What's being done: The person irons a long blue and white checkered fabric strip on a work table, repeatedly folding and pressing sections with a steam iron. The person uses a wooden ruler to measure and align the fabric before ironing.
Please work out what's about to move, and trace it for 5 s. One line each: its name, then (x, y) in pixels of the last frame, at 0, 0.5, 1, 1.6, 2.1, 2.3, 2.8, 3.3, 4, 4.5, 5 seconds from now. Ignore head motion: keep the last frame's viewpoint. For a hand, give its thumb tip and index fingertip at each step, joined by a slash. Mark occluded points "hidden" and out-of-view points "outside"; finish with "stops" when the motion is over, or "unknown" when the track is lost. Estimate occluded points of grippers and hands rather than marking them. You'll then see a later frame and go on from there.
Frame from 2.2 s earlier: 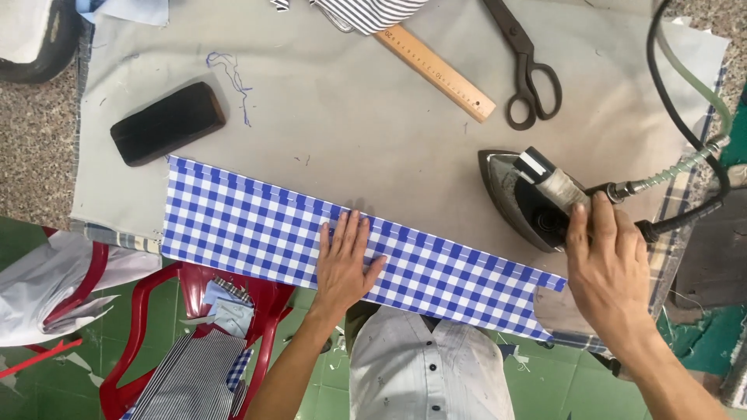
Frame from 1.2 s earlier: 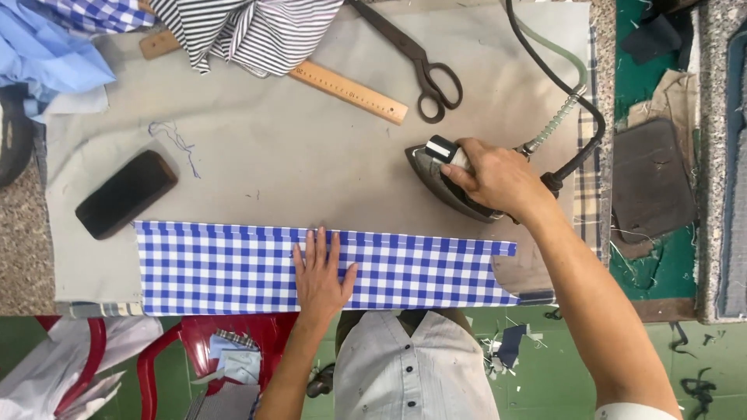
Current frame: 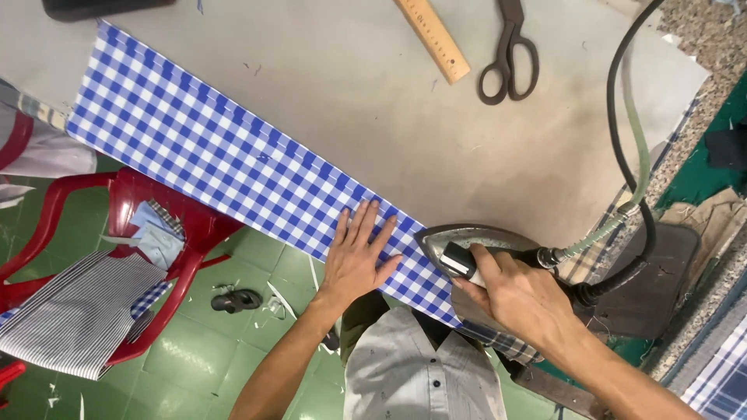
steam iron: (490, 266) (476, 251) (465, 234) (547, 211) (565, 206) stops
black smartphone: (103, 6) (103, 6) (103, 6) (103, 6) (103, 6) (103, 6) outside outside outside outside outside
loose blue thread: (200, 6) (200, 6) (200, 6) (200, 6) (200, 6) (200, 6) (200, 6) (200, 6) (200, 6) outside hidden
left hand: (404, 255)/(397, 217) (402, 251)/(399, 216) (401, 249)/(391, 212) (406, 253)/(397, 216) (451, 288)/(439, 239) (379, 246)/(366, 199) (125, 6)/outside (251, 101)/(275, 72) outside outside (152, 228)/(139, 248)
right hand: (462, 283)/(473, 248) (444, 266)/(459, 230) (433, 246)/(447, 212) (534, 195)/(559, 179) (554, 184)/(583, 171) (561, 171)/(591, 171) (432, 232)/(459, 220) (355, 263)/(388, 249) (357, 283)/(388, 274) (302, 178)/(319, 164) (275, 185)/(280, 176)

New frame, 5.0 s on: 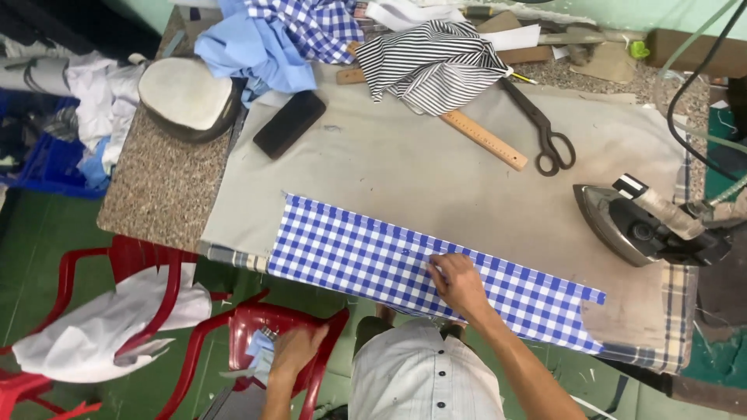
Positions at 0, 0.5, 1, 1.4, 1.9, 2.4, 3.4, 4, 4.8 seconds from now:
blue and white checkered fabric strip: (430, 274) (430, 274) (430, 274) (430, 274) (430, 274) (430, 274) (428, 282) (445, 277) (453, 277)
left hand: (328, 331)/(313, 353) (398, 264)/(394, 260) (342, 244)/(338, 247) (326, 233)/(323, 224) (323, 232)/(307, 205) (355, 230)/(351, 215) (321, 228)/(326, 224) (336, 245)/(348, 234) (569, 325)/(544, 288)
right hand: (428, 268)/(429, 260) (492, 280)/(495, 273) (499, 280)/(511, 265) (498, 279)/(513, 265) (501, 281)/(515, 261) (498, 276)/(511, 259) (537, 295)/(530, 292) (544, 303)/(532, 293) (594, 308)/(581, 302)

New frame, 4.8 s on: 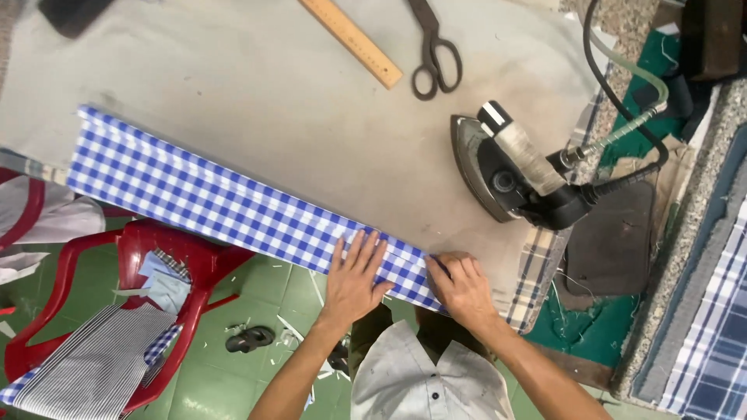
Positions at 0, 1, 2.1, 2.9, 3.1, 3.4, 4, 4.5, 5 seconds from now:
left hand: (398, 288)/(387, 242) (428, 283)/(417, 241) (429, 290)/(419, 247) stops
right hand: (437, 270)/(427, 261) (447, 266)/(438, 262) (446, 271)/(438, 268) stops

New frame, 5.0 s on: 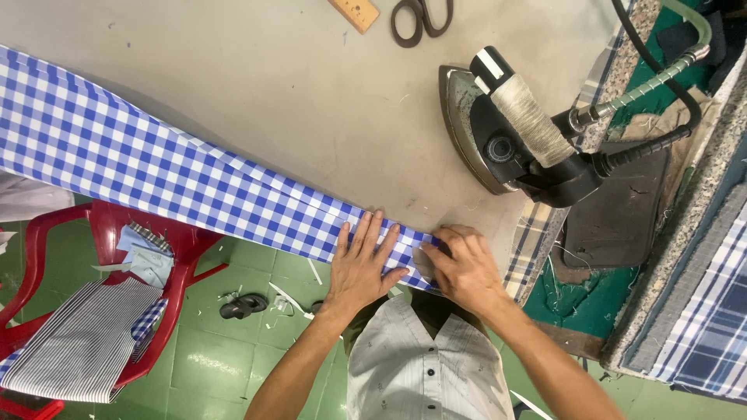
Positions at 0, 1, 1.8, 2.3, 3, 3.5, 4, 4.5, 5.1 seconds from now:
steam iron: (514, 133) (498, 272) (487, 267) (480, 266) (461, 252) (459, 256) (463, 258) (453, 252) (434, 246)
left hand: (413, 270)/(400, 224) (407, 271)/(393, 226) (394, 262)/(375, 212) (384, 259)/(367, 209) (377, 253)/(357, 201) (357, 246)/(337, 196) (355, 244)/(338, 196) (353, 241)/(335, 195) (326, 233)/(306, 184)
right hand: (434, 255)/(425, 249) (469, 284)/(492, 262) (456, 283)/(473, 249) (450, 281)/(466, 249) (421, 273)/(443, 239) (445, 315)/(445, 268) (423, 281)/(433, 233) (403, 269)/(426, 224) (385, 260)/(409, 227)

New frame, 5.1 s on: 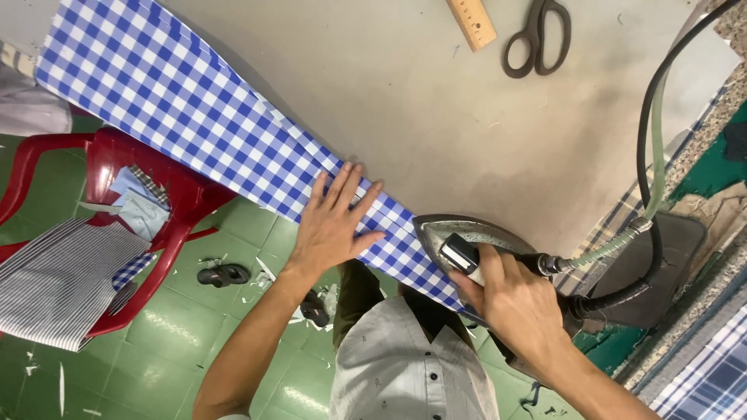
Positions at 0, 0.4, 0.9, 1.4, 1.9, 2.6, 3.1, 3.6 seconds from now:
steam iron: (490, 272) (494, 274) (489, 272) (462, 251) (453, 243) (444, 235) (413, 208) (392, 228)
left hand: (389, 236)/(380, 181) (380, 231)/(374, 180) (380, 229)/(374, 178) (379, 228)/(372, 176) (345, 205)/(336, 152) (343, 202)/(336, 152) (346, 201)/(339, 151) (324, 195)/(313, 143)
right hand: (455, 278)/(486, 251) (517, 331)/(509, 301) (456, 278)/(482, 242) (430, 255)/(457, 224) (416, 246)/(444, 212) (409, 238)/(436, 206) (382, 216)/(401, 183) (341, 184)/(369, 130)

